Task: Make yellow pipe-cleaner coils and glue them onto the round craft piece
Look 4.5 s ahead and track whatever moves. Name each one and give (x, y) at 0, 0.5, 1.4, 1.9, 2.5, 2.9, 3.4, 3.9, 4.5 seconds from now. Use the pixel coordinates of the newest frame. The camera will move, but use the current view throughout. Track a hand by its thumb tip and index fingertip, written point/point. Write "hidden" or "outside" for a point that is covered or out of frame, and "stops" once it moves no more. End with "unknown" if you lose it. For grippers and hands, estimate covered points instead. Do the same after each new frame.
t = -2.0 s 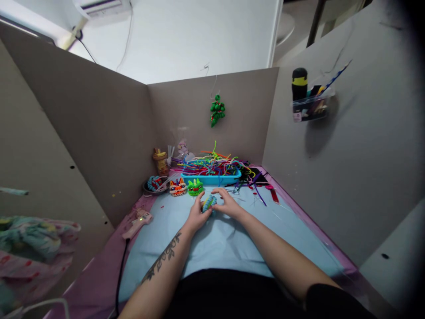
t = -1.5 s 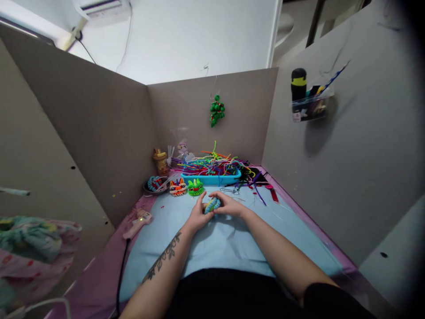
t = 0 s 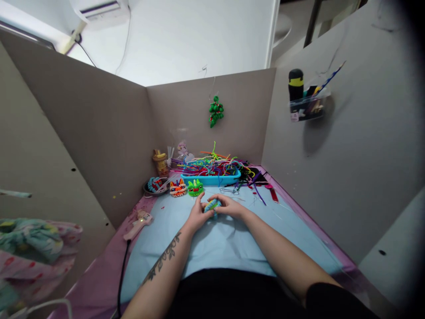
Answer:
right hand: (215, 211)/(210, 200) (214, 211)/(209, 200) (215, 209)/(211, 201) (215, 210)/(211, 202) (214, 210)/(211, 202) (213, 210)/(210, 200) (216, 210)/(214, 207) (214, 209)/(216, 209) (214, 207)/(213, 206)

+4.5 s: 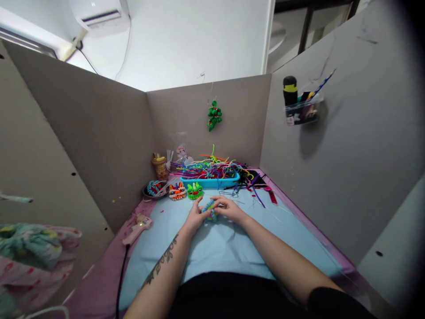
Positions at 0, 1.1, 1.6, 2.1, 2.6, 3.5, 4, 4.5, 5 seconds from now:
left hand: (212, 210)/(203, 197) (214, 209)/(204, 197) (214, 209)/(201, 196) (201, 200)/(200, 194) (202, 202)/(203, 197) (205, 205)/(206, 198) stops
right hand: (214, 210)/(212, 209) (214, 211)/(213, 205) (214, 211)/(213, 204) (213, 205)/(212, 194) (214, 203)/(214, 195) (218, 199)/(218, 197) (218, 200)/(218, 198) (218, 200)/(219, 200) (216, 204)/(218, 199)

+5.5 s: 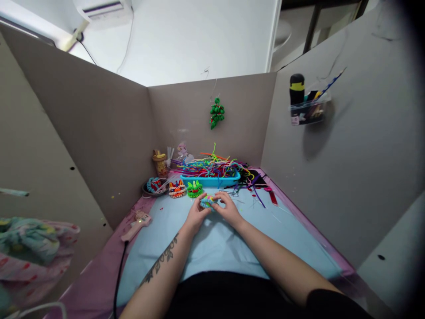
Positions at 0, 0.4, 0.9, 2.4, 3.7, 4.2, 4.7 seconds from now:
left hand: (213, 210)/(207, 195) (211, 205)/(209, 197) (212, 207)/(209, 198) (202, 200)/(200, 199) stops
right hand: (213, 205)/(213, 200) (214, 202)/(214, 203) (214, 200)/(216, 204) (215, 201)/(214, 196) (214, 202)/(216, 201) (219, 196)/(216, 198) (216, 200)/(217, 199)

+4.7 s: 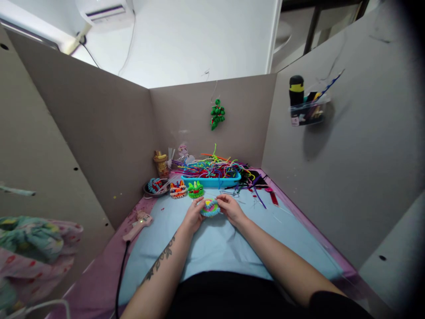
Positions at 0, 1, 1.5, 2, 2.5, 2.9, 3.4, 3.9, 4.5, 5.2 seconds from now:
left hand: (205, 200)/(204, 197) (212, 209)/(204, 194) (213, 210)/(205, 194) (209, 208)/(205, 195) (209, 208)/(204, 196) (210, 207)/(205, 195) stops
right hand: (217, 200)/(218, 199) (212, 210)/(214, 198) (212, 211)/(214, 200) (212, 209)/(214, 198) (211, 208)/(215, 199) (211, 207)/(214, 199) (212, 208)/(215, 198) (212, 207)/(214, 198) (212, 207)/(214, 199) (215, 203)/(215, 197)

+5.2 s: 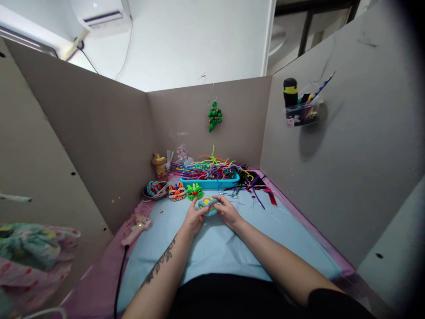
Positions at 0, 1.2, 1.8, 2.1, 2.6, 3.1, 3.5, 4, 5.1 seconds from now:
left hand: (209, 207)/(198, 196) (201, 201)/(202, 197) (202, 208)/(203, 201) (203, 212)/(208, 209) (209, 213)/(203, 200) (204, 212)/(201, 203) (205, 212)/(202, 201) unknown
right hand: (214, 205)/(213, 198) (215, 206)/(215, 197) (224, 206)/(221, 200) (223, 208)/(219, 203) (223, 207)/(218, 200) (224, 207)/(219, 199) (223, 207)/(217, 197) (223, 209)/(217, 200) (247, 189)/(243, 187)

